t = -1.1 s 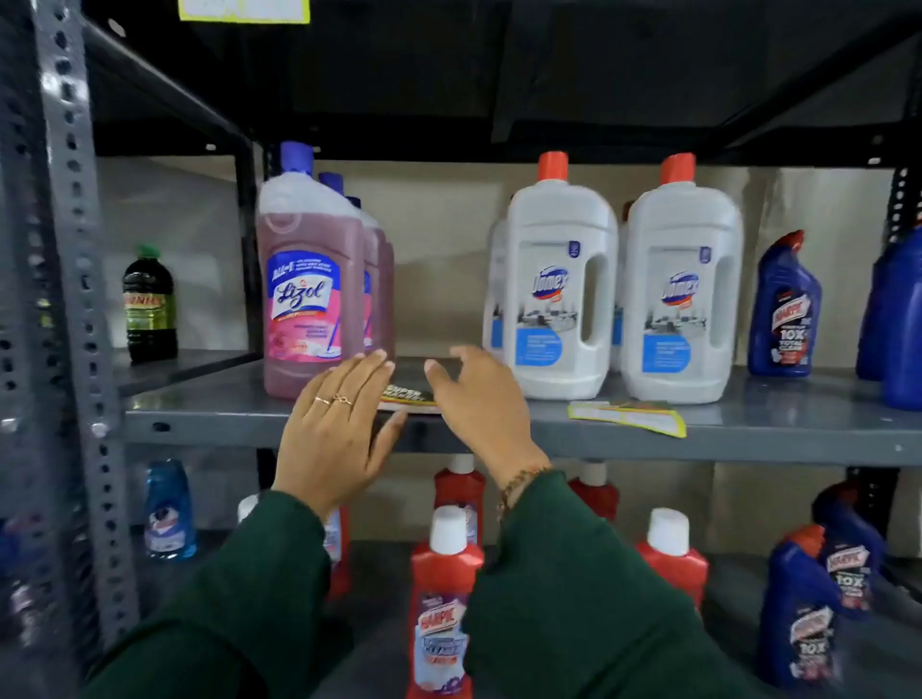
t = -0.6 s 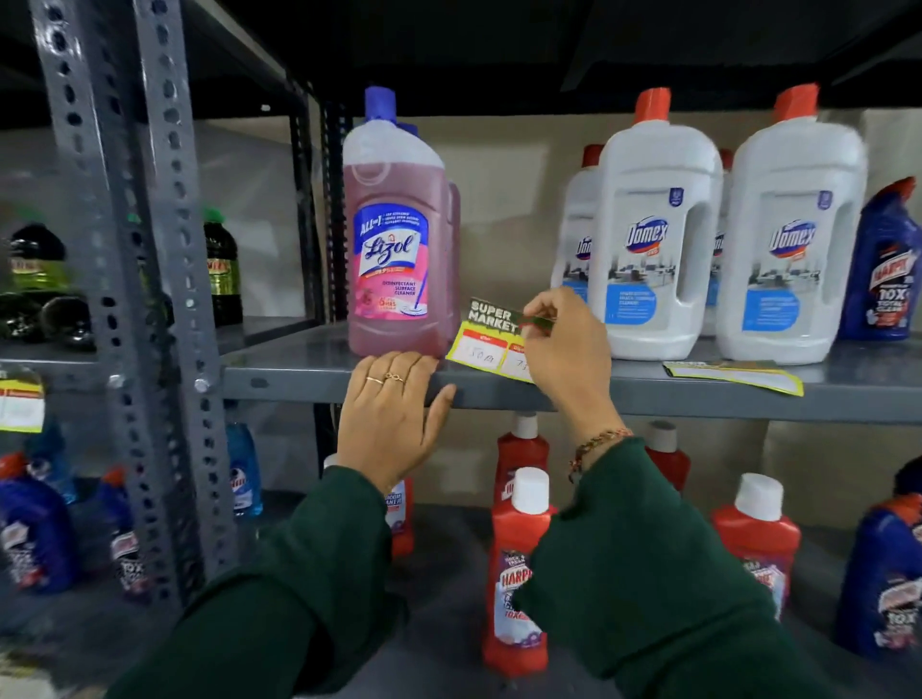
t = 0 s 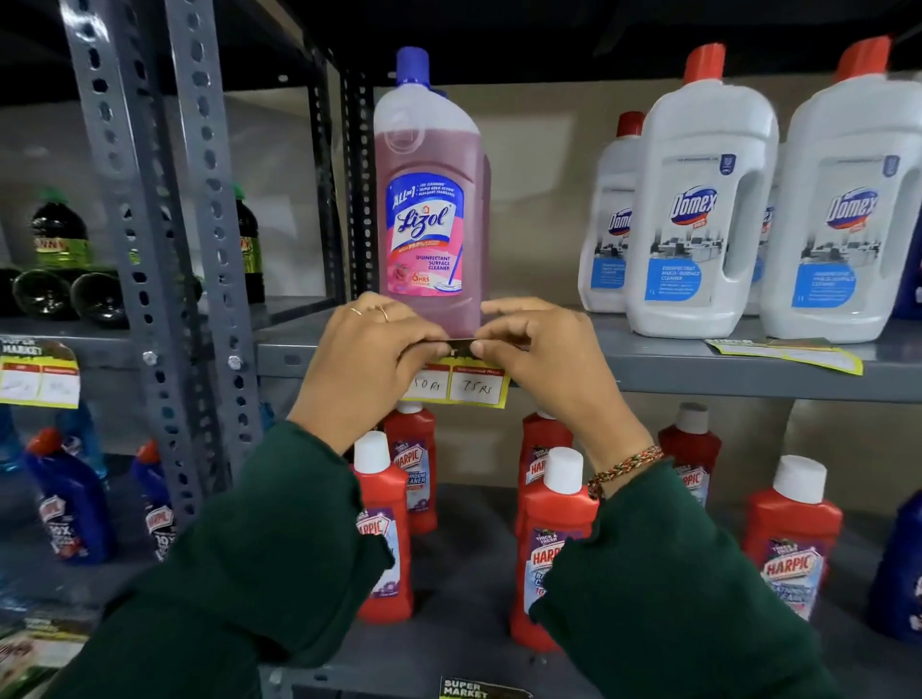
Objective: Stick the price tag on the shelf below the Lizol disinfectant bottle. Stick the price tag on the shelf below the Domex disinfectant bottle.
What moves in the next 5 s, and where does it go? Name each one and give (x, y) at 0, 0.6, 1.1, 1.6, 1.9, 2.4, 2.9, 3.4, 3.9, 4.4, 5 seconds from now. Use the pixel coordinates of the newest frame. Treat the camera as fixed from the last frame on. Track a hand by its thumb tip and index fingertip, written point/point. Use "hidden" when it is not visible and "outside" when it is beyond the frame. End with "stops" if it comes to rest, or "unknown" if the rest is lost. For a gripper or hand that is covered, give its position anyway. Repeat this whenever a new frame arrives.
yellow supermarket price tag (150/75): (454, 375) (438, 412) (440, 390) (441, 391) (439, 385) (459, 385) (440, 387) stops
yellow supermarket price tag (200/150): (785, 353) (785, 353) (785, 353) (785, 353) (785, 353) (785, 353) (750, 347) (827, 361) (846, 423) (849, 404) (859, 404)
left hand: (446, 342)/(440, 341) (422, 371)/(422, 370) (420, 352)/(412, 359) (425, 347)/(429, 351) (408, 335)/(427, 337) (446, 338)/(462, 320) (695, 352)/(679, 377) (764, 314)/(762, 284) (796, 383)/(787, 380) (787, 360)/(781, 368) (801, 346)/(784, 353)
right hand: (476, 343)/(474, 338) (453, 370)/(472, 372) (456, 344)/(483, 351) (454, 339)/(475, 345) (483, 348)/(474, 333) (562, 310)/(544, 307) (767, 333)/(830, 294) (811, 334)/(803, 310) (826, 386)/(826, 385) (818, 361)/(834, 375) (842, 360)/(864, 383)

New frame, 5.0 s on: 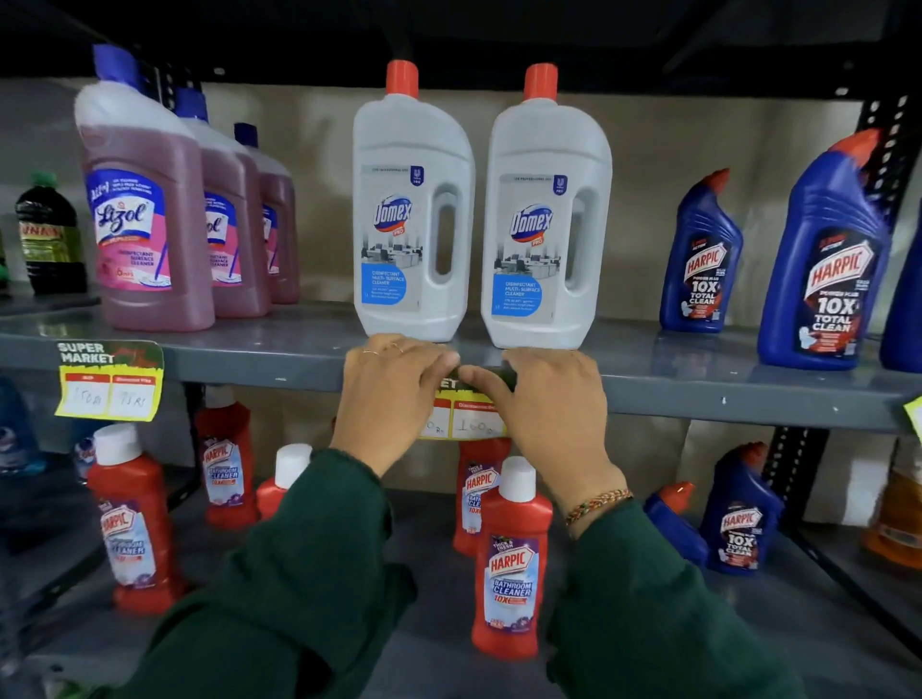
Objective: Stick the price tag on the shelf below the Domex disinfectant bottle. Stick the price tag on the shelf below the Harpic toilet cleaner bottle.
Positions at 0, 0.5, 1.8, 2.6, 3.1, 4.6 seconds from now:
yellow supermarket price tag (200/150): (457, 405) (458, 402) hidden (630, 427) stops
left hand: (447, 350)/(453, 357) (418, 361)/(436, 350) (864, 386)/(829, 395) outside/(913, 434) outside/(911, 422) outside/(895, 382)
right hand: (464, 364)/(513, 387) (491, 360)/(504, 378) outside outside outside outside

